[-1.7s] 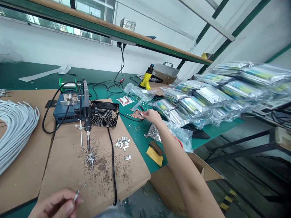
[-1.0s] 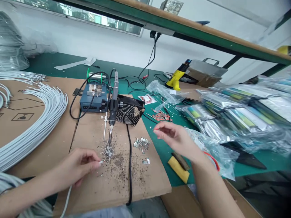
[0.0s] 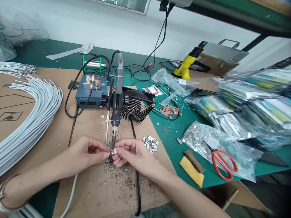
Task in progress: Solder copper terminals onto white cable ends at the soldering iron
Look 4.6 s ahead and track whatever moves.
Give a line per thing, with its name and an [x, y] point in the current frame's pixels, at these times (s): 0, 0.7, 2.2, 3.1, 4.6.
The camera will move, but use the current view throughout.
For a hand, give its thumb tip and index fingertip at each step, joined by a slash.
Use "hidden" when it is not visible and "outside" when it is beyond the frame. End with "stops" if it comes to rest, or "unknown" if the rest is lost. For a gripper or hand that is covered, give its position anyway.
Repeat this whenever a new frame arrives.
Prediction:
right hand: [114, 148]/[112, 149] [113, 150]/[114, 149] [113, 152]/[115, 150] [114, 153]/[115, 152] [112, 155]/[114, 154]

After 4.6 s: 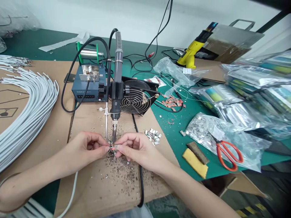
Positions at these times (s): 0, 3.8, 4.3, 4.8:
right hand: [112, 149]/[115, 148] [182, 174]/[174, 168] outside outside

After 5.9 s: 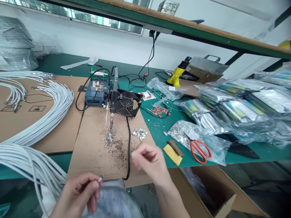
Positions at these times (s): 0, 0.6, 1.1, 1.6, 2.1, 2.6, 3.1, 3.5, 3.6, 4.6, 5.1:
white cable: [99, 181] [106, 196] [104, 187] [105, 180] [107, 180] [108, 179] [88, 149] [100, 170] [101, 173] [106, 174] [107, 190]
left hand: [103, 179]/[103, 191] [108, 189]/[104, 210] [109, 181]/[103, 201] [110, 179]/[107, 188] [113, 180]/[109, 190] [109, 179]/[109, 186] [97, 154]/[93, 159] [103, 167]/[99, 176] [105, 171]/[102, 181] [109, 171]/[108, 186] [106, 183]/[100, 199]
right hand: [128, 151]/[131, 159] [105, 199]/[109, 200] [102, 188]/[110, 200] [106, 184]/[108, 182] [112, 181]/[107, 185] [112, 180]/[106, 181] [110, 181]/[99, 161] [110, 174]/[102, 173] [108, 174]/[100, 174] [109, 173]/[106, 175] [106, 191]/[103, 190]

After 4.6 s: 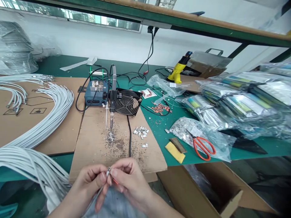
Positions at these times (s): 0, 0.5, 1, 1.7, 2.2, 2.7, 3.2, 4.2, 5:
white cable: [107, 174] [108, 190] [108, 195] [112, 182] [112, 175] [108, 174] [110, 175] [109, 178] [91, 152]
left hand: [110, 171]/[109, 186] [108, 183]/[103, 199] unknown
right hand: [110, 173]/[107, 175] [108, 191]/[105, 191] [112, 185]/[120, 189] [111, 183]/[115, 188] [110, 174]/[119, 183] [110, 177]/[115, 177] [110, 173]/[115, 177] [114, 168]/[112, 168] [111, 131]/[112, 132]

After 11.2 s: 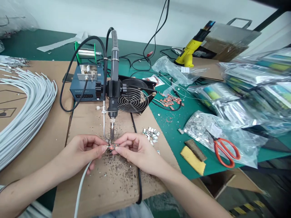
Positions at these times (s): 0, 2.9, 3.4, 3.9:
right hand: [110, 150]/[114, 147] outside outside outside

